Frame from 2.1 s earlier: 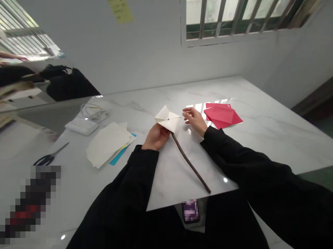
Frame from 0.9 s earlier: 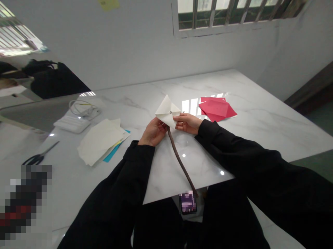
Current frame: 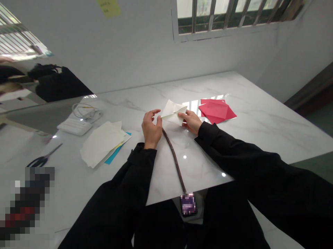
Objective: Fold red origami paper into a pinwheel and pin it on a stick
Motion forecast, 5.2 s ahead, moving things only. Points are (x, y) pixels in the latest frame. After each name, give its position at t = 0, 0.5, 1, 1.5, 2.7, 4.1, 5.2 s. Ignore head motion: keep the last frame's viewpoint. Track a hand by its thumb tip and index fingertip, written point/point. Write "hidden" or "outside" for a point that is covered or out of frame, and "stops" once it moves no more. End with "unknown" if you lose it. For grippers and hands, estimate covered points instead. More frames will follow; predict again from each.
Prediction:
cream origami paper: (173, 112) (172, 117) (172, 118) (170, 118) (171, 119) (171, 120) (163, 117)
small metal pin: (174, 112) (172, 116) (173, 119) (171, 119) (171, 121) (171, 121) hidden
left hand: (162, 118)/(161, 111) (167, 115)/(161, 110) (172, 119)/(170, 115) (170, 119)/(169, 113) (172, 120)/(169, 116) (172, 120)/(171, 117) (158, 117)/(153, 112)
right hand: (176, 113)/(177, 112) (174, 115)/(174, 115) (172, 117)/(174, 113) (173, 118)/(172, 114) (172, 122)/(171, 120) (172, 120)/(171, 120) (196, 98)/(191, 97)

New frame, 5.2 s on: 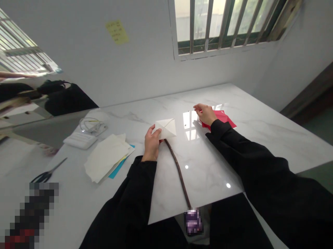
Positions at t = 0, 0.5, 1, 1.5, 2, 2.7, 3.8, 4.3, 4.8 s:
cream origami paper: (166, 129) (156, 126) (163, 127) (172, 130) (174, 128) (167, 129) hidden (107, 153) (103, 155)
left hand: (161, 129)/(157, 124) (152, 127)/(152, 122) (165, 129)/(157, 119) (169, 128)/(171, 125) (172, 131)/(167, 126) (156, 127)/(155, 127) unknown
right hand: (197, 110)/(192, 108) (190, 113)/(187, 114) (182, 120)/(181, 118) (180, 130)/(179, 121) (183, 118)/(186, 127) (178, 124)/(179, 130) (176, 128)/(177, 131) (175, 131)/(177, 133) (183, 123)/(183, 125)

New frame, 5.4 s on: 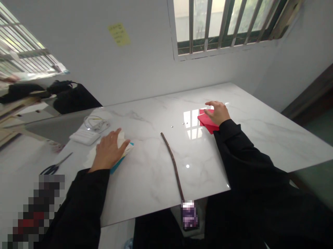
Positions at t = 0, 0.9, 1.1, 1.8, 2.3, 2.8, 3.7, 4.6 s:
red origami paper: (207, 120) (205, 122) (205, 121) (205, 122) (206, 123) (207, 122) (161, 128) (157, 128)
left hand: (129, 140)/(121, 130) (154, 131)/(157, 128) (154, 132)/(157, 128) (154, 132)/(158, 130) (155, 133)/(159, 130) (156, 132)/(159, 130) (162, 132)/(159, 125) (150, 125)/(158, 124)
right hand: (205, 110)/(204, 106) (206, 119)/(205, 114) (206, 117)/(204, 113) (203, 122)/(203, 119) (206, 129)/(201, 120) (210, 112)/(209, 111) unknown

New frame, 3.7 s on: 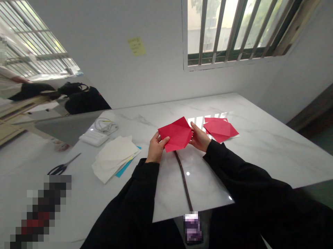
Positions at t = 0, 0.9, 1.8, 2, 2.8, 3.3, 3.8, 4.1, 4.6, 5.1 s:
red origami paper: (176, 134) (173, 134) (174, 130) (174, 129) (182, 126) (178, 126) (173, 128) (178, 139) (173, 139) (178, 138)
left hand: (171, 137)/(167, 130) (161, 130)/(167, 129) (175, 138)/(174, 132) (174, 137)/(171, 131) (178, 139)/(173, 131) (173, 135)/(170, 133) (169, 133)/(166, 133) (170, 135)/(168, 133) (168, 133)/(165, 131) (174, 136)/(172, 132)

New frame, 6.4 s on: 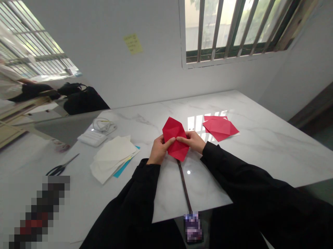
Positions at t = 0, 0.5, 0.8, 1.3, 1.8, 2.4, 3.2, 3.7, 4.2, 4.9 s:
red origami paper: (175, 138) (177, 136) (178, 136) (184, 129) (181, 129) (178, 132) (173, 129) (175, 125) (175, 125) (172, 129)
left hand: (175, 137)/(174, 135) (175, 137)/(174, 132) (177, 138)/(173, 131) (177, 144)/(177, 127) (182, 141)/(179, 142) (179, 138)/(169, 127) (171, 133)/(170, 131) (170, 134)/(167, 131) (170, 134)/(164, 125) (171, 135)/(167, 130)
right hand: (175, 138)/(176, 140) (176, 135)/(178, 137) (176, 136)/(177, 137) (183, 129)/(184, 130) (181, 131)/(182, 133) (177, 133)/(179, 136) (177, 137)/(179, 136) (179, 134)/(181, 133) (179, 134)/(181, 131) (177, 137)/(179, 135)

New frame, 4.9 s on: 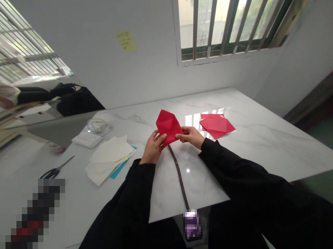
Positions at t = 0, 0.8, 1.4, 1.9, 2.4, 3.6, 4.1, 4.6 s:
red origami paper: (169, 128) (169, 129) (172, 126) (175, 124) (174, 126) (177, 143) (177, 146) (178, 146)
brown wooden stick: (179, 174) (179, 174) (179, 174) (179, 174) (179, 174) (166, 176) (151, 151) (151, 151)
left hand: (168, 134)/(163, 130) (169, 135)/(169, 131) (174, 141)/(164, 126) (170, 135)/(164, 127) (171, 135)/(166, 132) (168, 160)/(171, 156) (171, 165)/(171, 159) (171, 159)/(174, 155)
right hand: (174, 136)/(176, 134) (174, 134)/(177, 134) (175, 131)/(180, 132) (175, 131)/(179, 130) (175, 131)/(181, 119) (188, 148)/(189, 149) (188, 154)/(189, 156) (190, 154)/(189, 155)

